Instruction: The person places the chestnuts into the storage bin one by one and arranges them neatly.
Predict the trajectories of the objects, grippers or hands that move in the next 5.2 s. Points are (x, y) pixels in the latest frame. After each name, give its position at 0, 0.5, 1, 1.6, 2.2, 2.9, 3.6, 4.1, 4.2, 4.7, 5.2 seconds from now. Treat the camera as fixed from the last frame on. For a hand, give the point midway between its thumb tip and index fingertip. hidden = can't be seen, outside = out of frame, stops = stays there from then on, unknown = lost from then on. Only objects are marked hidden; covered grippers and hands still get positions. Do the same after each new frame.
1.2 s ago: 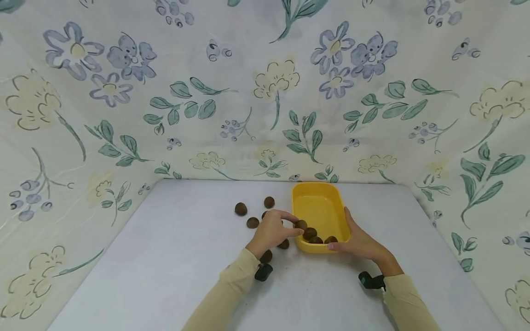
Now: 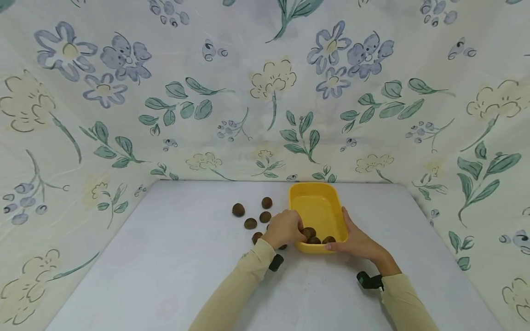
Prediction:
brown chestnut: (254, 272) (254, 272) (254, 272) (254, 272) (254, 272) (254, 272) (254, 271) (254, 270) (254, 269) (252, 269) (255, 256)
left hand: (288, 238) (290, 236) (291, 237) (293, 234) (251, 223) (237, 261) (241, 271) (240, 271) (240, 270) (241, 269) (244, 255)

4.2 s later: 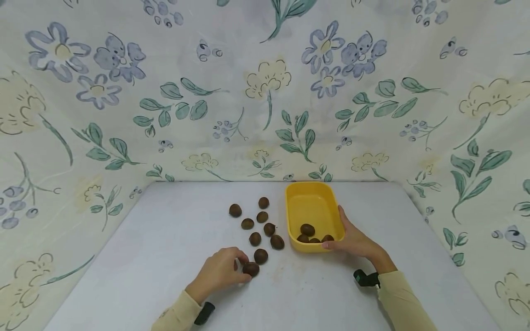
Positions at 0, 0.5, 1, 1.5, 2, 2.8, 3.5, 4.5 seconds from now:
brown chestnut: (251, 269) (249, 269) (251, 256) (266, 238) (282, 226) (299, 223) (298, 225) (304, 231)
left hand: (237, 271) (238, 270) (241, 255) (253, 238) (269, 227) (284, 222) (283, 226) (289, 231)

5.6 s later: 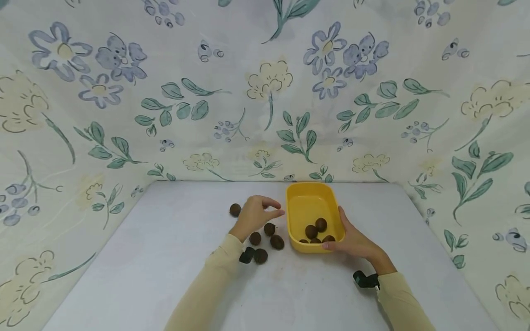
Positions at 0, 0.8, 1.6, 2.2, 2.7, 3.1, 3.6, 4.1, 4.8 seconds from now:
brown chestnut: (235, 210) (235, 210) (235, 210) (236, 209) (239, 207) (250, 207) (269, 211) (287, 213) (299, 223)
left hand: (269, 208) (222, 199) (223, 208) (223, 208) (227, 207) (239, 206) (256, 210) (274, 213) (286, 223)

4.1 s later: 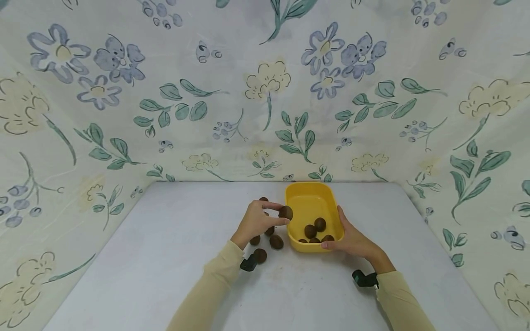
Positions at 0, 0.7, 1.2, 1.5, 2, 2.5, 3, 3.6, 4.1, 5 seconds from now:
brown chestnut: (286, 213) (298, 222) (301, 227) (302, 228) (304, 230) stops
left hand: (273, 213) (285, 223) (288, 228) (290, 229) (292, 232) (292, 232) (280, 216) (242, 202) (233, 211) (235, 222)

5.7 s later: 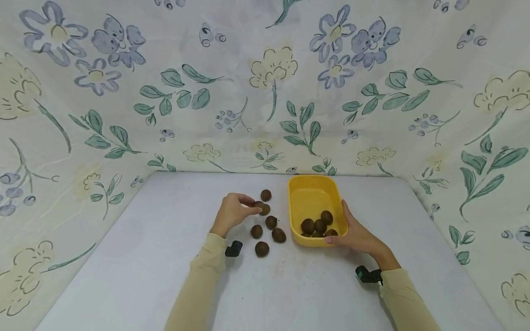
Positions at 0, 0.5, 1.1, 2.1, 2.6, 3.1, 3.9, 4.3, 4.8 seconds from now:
brown chestnut: (258, 206) (272, 202) (292, 207) (301, 224) (302, 225) stops
left hand: (244, 206) (257, 202) (278, 207) (287, 224) (286, 227) (288, 227) (290, 224) (272, 209) (247, 214)

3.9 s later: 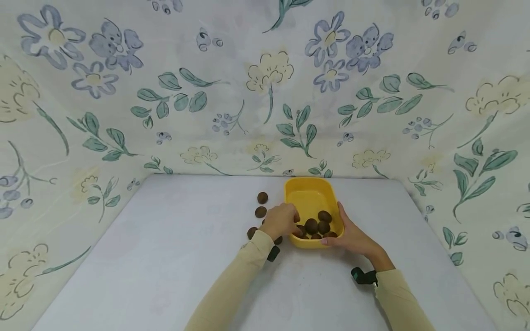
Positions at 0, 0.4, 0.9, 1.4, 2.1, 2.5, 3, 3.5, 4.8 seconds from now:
brown chestnut: (252, 233) (252, 233) (252, 233) (252, 233) (254, 233) (253, 233) (258, 225) (272, 215) (300, 213)
left hand: (287, 226) (269, 211) (244, 216) (240, 227) (242, 233) (241, 233) (244, 224) (257, 215) (285, 211)

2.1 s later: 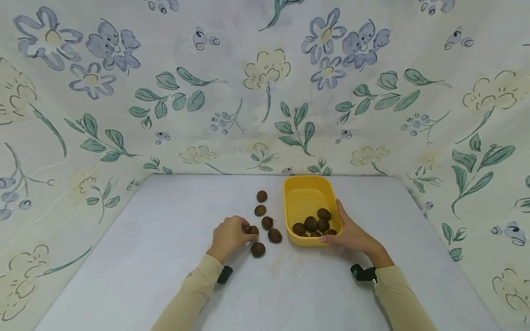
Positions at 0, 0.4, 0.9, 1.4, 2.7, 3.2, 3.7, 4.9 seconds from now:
brown chestnut: (253, 232) (252, 232) (256, 223) (270, 213) (299, 210) (300, 214) (300, 217) (300, 221)
left hand: (241, 232) (240, 231) (243, 223) (256, 214) (284, 210) stops

